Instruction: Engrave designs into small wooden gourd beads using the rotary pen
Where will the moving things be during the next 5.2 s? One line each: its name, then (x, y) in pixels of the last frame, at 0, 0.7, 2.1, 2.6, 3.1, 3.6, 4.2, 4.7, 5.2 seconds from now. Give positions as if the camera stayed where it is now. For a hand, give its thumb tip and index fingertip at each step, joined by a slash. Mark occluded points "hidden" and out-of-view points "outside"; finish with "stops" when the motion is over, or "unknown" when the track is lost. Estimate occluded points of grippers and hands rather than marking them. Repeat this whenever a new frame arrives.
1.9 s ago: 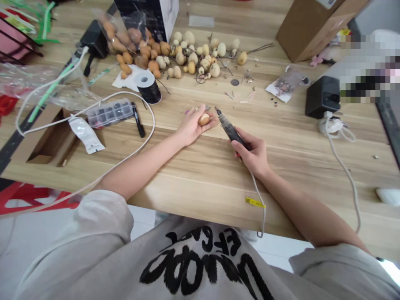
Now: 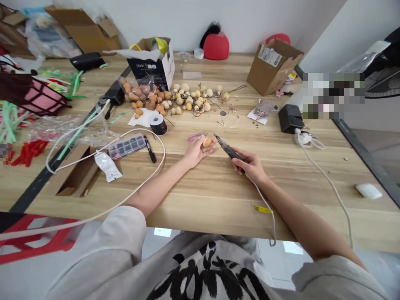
left hand: (206, 136)/(210, 139) (212, 143)/(210, 138) (211, 142)/(209, 140) (211, 142)/(210, 138) (212, 143)/(211, 138) (212, 143)/(210, 138) (210, 139)/(210, 137) stops

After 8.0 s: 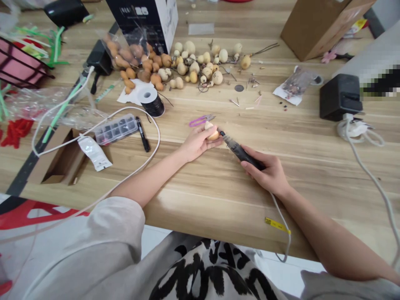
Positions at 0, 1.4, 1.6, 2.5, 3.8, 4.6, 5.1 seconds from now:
left hand: (218, 126)/(217, 128) (212, 120)/(214, 125) (211, 120)/(214, 125) (215, 124)/(216, 127) stops

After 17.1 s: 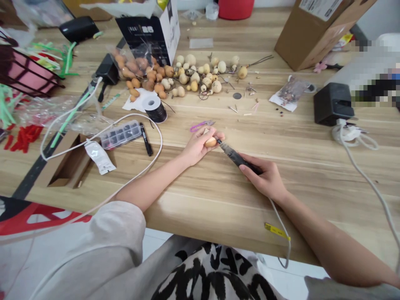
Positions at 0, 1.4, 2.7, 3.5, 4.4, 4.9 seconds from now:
left hand: (217, 127)/(214, 133) (219, 128)/(216, 135) (219, 128)/(214, 134) (221, 130)/(216, 137) (222, 133)/(216, 137) (225, 136)/(218, 141)

